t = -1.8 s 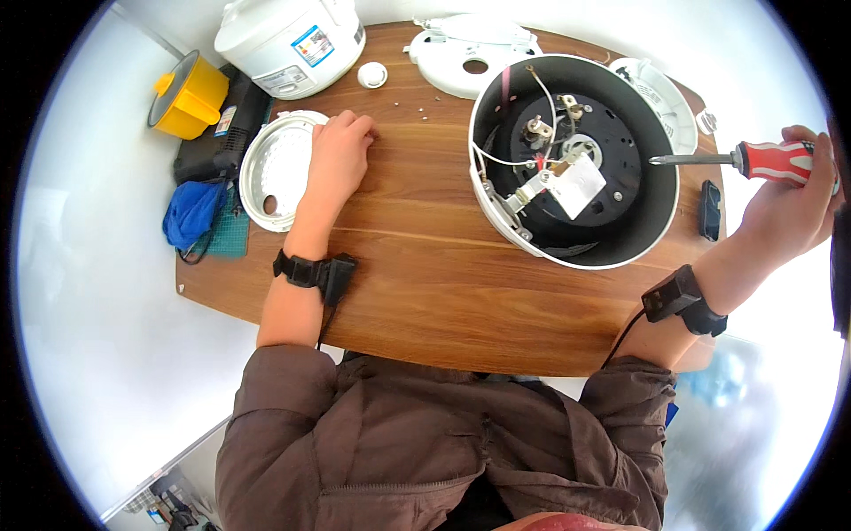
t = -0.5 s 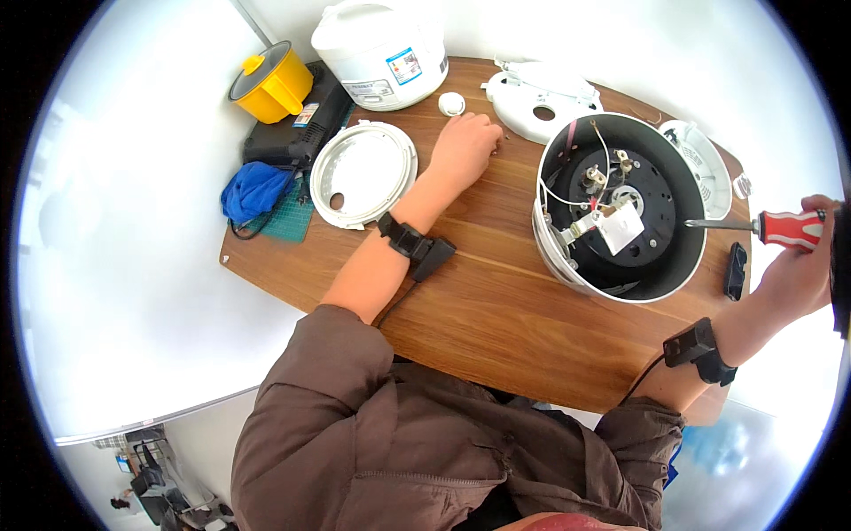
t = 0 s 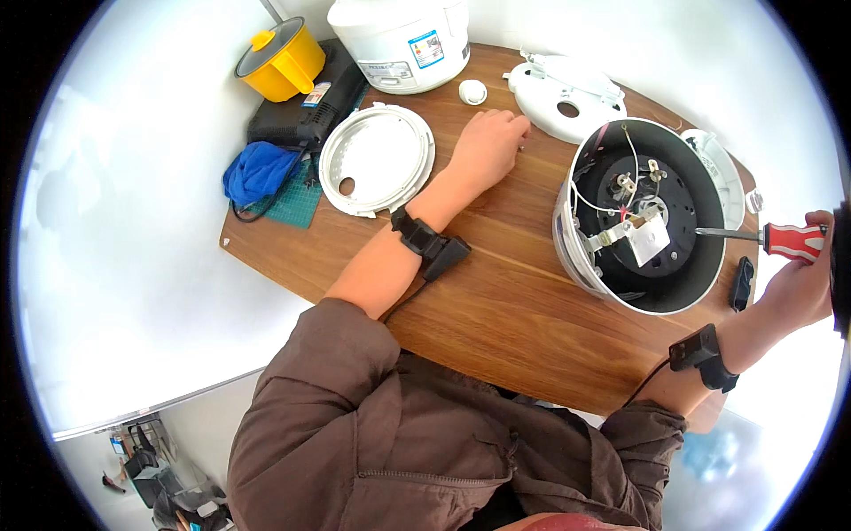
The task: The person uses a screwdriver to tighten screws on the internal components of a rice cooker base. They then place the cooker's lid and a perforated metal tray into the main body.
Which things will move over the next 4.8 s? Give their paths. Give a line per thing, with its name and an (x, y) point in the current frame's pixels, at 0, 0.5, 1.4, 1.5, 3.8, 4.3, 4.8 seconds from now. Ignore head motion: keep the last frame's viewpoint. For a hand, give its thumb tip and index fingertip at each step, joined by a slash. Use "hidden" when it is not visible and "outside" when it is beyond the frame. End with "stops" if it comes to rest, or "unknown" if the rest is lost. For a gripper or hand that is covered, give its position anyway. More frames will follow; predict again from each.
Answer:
stars-and-stripes screwdriver: (777, 239) (775, 236) (749, 232) (746, 231) hidden (719, 337) (484, 283)
left hand: (517, 140)/(518, 140) (507, 139)/(507, 140) (605, 190)/(610, 150) (605, 191)/(610, 152) (453, 107)/(454, 103) (414, 205)/(400, 178) (418, 202)/(400, 184)

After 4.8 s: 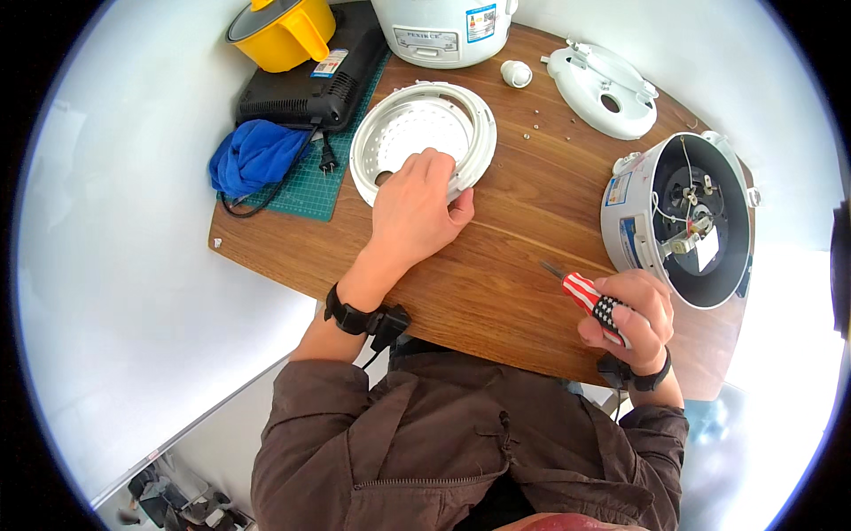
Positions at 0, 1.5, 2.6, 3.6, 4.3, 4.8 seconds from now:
stars-and-stripes screwdriver: (582, 291) (586, 281) (583, 280) (585, 279) (532, 269) (523, 248)
round inner lid with perforated metal plate: (423, 143) (396, 123) (376, 120) (324, 115) (417, 134) (419, 137)
left hand: (465, 191)/(448, 171) (422, 161)/(398, 156) (392, 162)/(370, 168) (335, 174)/(312, 159) (426, 174)/(415, 171) (442, 189)/(426, 173)
right hand: (568, 324)/(611, 307) (571, 306)/(610, 289) (568, 307)/(605, 289) (570, 308)/(612, 288) (540, 298)/(557, 270) (544, 271)/(544, 244)

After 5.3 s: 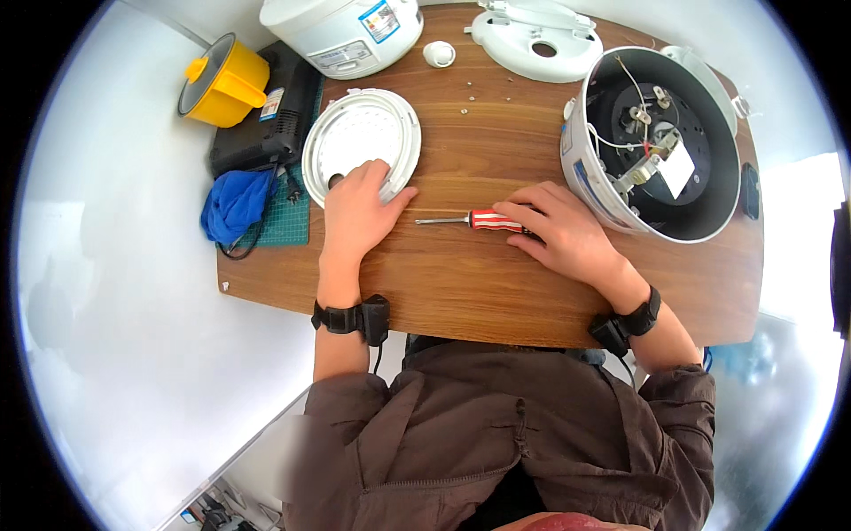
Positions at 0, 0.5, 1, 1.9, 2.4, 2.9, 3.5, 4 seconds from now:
white vented cooker base cover: (703, 80) (703, 80) (703, 80) (703, 93) (729, 80) (737, 32) (727, 62) (656, 34)
small gray-handled screwdriver: hidden hidden hidden (694, 101) (716, 75) (731, 32) (735, 100) (689, 45)
left hand: (407, 192)/(383, 174) (402, 189)/(380, 168) (392, 185)/(378, 151) (370, 174)/(376, 163) (385, 179)/(394, 169) (501, 134)/(520, 125) (665, 168)/(723, 68) (672, 96)/(669, 41)
right hand: (517, 241)/(502, 209) (516, 242)/(500, 211) (556, 276)/(539, 266) (709, 147)/(712, 132) (728, 129)/(732, 116) (755, 104)/(760, 89) (733, 170)/(748, 155) (685, 142)/(696, 124)

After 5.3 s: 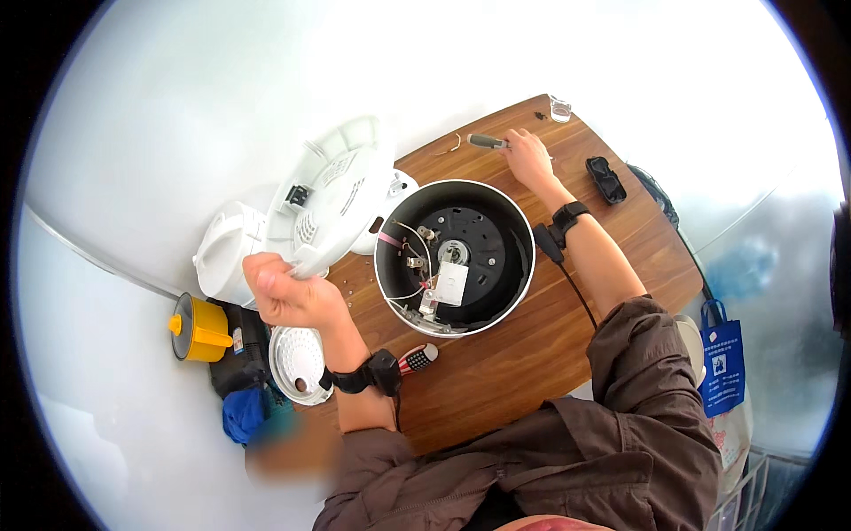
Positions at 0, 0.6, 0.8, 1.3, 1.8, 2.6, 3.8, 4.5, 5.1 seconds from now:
white vented cooker base cover: (328, 196) (311, 224) (320, 227) (336, 194) (359, 207) (280, 228) (347, 200) (398, 203) (436, 211)
small gray-handled screwdriver: (500, 143) (479, 164) (479, 164) (479, 164) (479, 164) (479, 164) (479, 164) (479, 164) hidden
short white wire: (452, 145) (452, 145) (452, 145) (452, 145) (452, 145) (452, 145) (456, 233) hidden hidden
left hand: (254, 272)/(287, 279) (217, 298)/(267, 297) (208, 295)/(258, 296) (244, 247)/(266, 204) (297, 231)/(273, 192) (247, 244)/(265, 212) (281, 220)/(300, 196) (304, 212)/(324, 193) (352, 205)/(358, 186)
right hand: (501, 150)/(508, 145) (512, 142)/(520, 123) (492, 104)/(494, 79) (406, 144)/(420, 103) (434, 114)/(433, 114) (465, 133)/(464, 129) (471, 225)/(469, 216) (482, 146)/(476, 127) (491, 119)/(465, 115)

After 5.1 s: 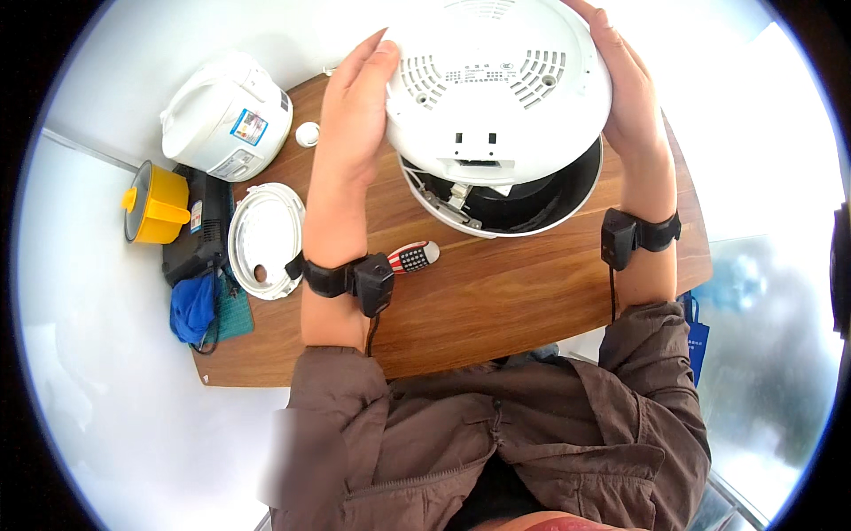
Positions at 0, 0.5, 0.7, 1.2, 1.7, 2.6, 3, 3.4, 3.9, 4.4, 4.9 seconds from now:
white vented cooker base cover: (496, 82) (499, 110) (498, 118) (498, 127) (500, 131) (492, 30) (433, 44) (450, 58) (486, 109) (491, 136) (494, 137)
left hand: (392, 45)/(397, 34) (418, 54)/(427, 40) (431, 61)/(442, 45) (436, 58)/(458, 45) (430, 58)/(450, 41) (332, 31)/outside (299, 38)/(330, 5) (294, 42)/(313, 15) (388, 48)/(405, 32) (413, 63)/(432, 47) (411, 62)/(440, 39)
right hand: (605, 10)/outside (614, 73)/(575, 43) (611, 89)/(579, 57) (612, 108)/(581, 67) (636, 125)/(595, 73) outside outside (654, 4)/outside (638, 91)/(590, 38) (622, 136)/(585, 104) (590, 185)/(590, 106)

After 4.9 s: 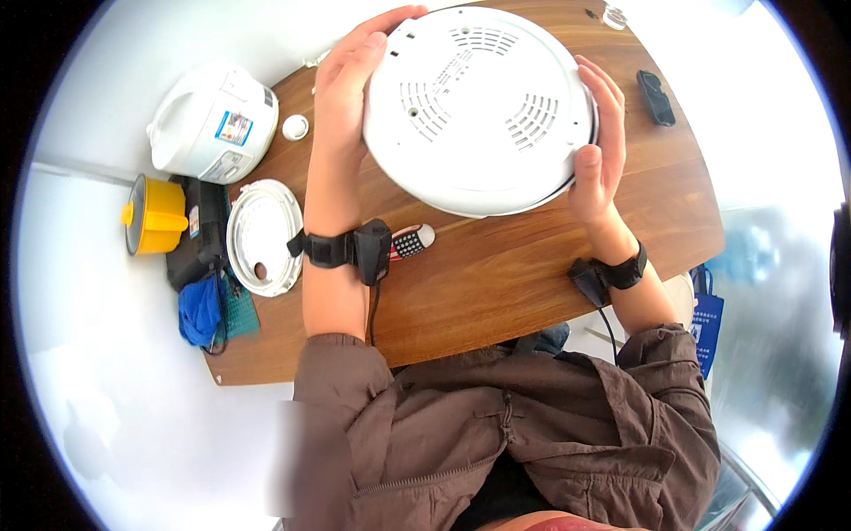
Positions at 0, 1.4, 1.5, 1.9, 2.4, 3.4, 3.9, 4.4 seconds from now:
white vented cooker base cover: (479, 109) (483, 119) (483, 119) (484, 118) (484, 123) (485, 111) (522, 109) (531, 212)
rice cooker main body: (519, 208) (519, 208) (519, 208) (519, 208) (519, 208) (485, 204) (516, 113) (494, 87)
left hand: (382, 40)/(414, 14) (384, 46)/(431, 14) (387, 45)/(433, 11) (390, 38)/(427, 13) (403, 44)/(425, 26) (408, 49)/(425, 36) (447, 79)/(446, 6) (472, 227)/(465, 149)
right hand: (588, 154)/(583, 69) (607, 155)/(593, 62) (609, 149)/(595, 62) (610, 145)/(592, 66) (600, 152)/(584, 59) (597, 152)/(587, 61) (672, 120)/(623, 53) (616, 86)/(549, 77)

